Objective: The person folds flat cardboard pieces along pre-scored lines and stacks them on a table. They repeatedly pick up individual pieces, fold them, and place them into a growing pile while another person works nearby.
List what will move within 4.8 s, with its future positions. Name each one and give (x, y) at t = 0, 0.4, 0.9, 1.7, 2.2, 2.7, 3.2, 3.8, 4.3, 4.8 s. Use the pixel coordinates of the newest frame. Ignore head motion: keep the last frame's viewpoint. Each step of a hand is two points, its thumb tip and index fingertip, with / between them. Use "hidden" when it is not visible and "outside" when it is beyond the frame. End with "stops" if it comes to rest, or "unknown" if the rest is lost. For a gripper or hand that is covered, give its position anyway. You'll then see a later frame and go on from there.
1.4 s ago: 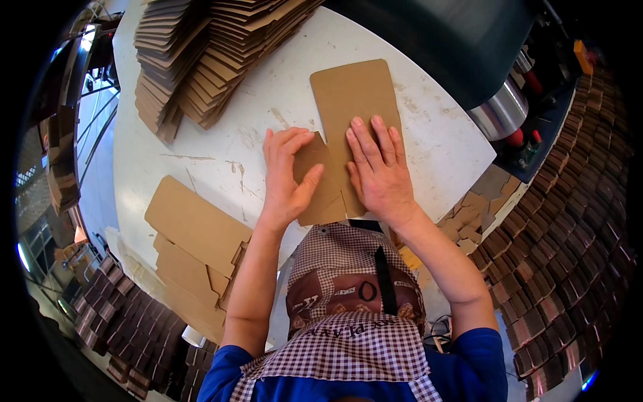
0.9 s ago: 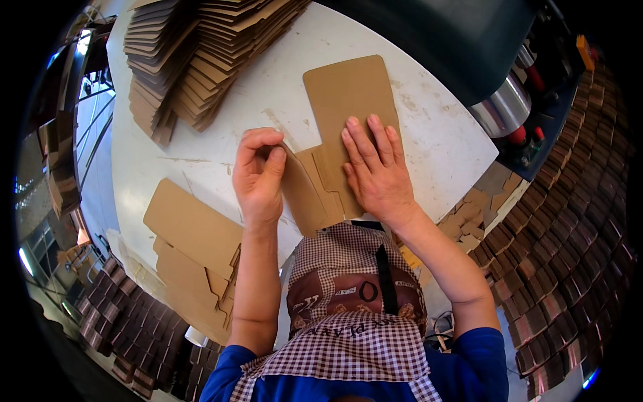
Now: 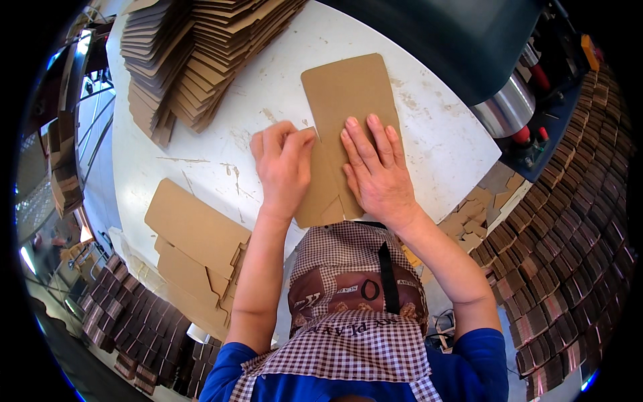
left hand: (309, 144)/(309, 134) (328, 203)/(324, 176) (328, 201)/(323, 179) (331, 198)/(320, 183) (329, 202)/(318, 183) unknown

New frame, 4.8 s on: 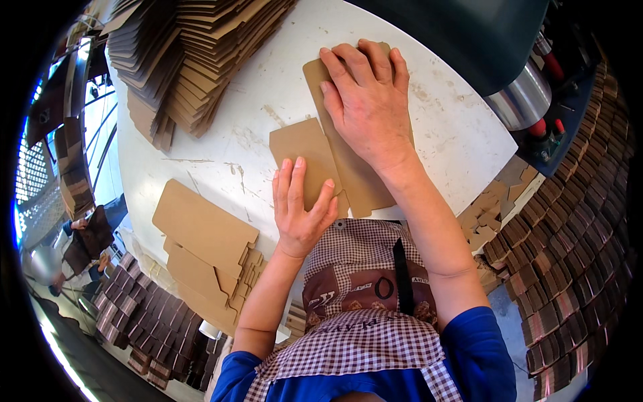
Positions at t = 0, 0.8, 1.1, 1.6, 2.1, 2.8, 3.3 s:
folded brown cardboard box blank: (343, 134) (354, 149) (375, 169) (195, 233) (221, 231) hidden hidden
left hand: (330, 194)/(328, 181) (335, 191)/(323, 173) (331, 181)/(302, 168) (179, 265)/(173, 251) (202, 315)/(196, 312) (190, 141)/(202, 140) (158, 137)/(175, 118)
right hand: (329, 85)/(329, 57) (351, 82)/(348, 52) (382, 100)/(387, 74) (214, 214)/(214, 184) (217, 228)/(225, 200) outside unknown

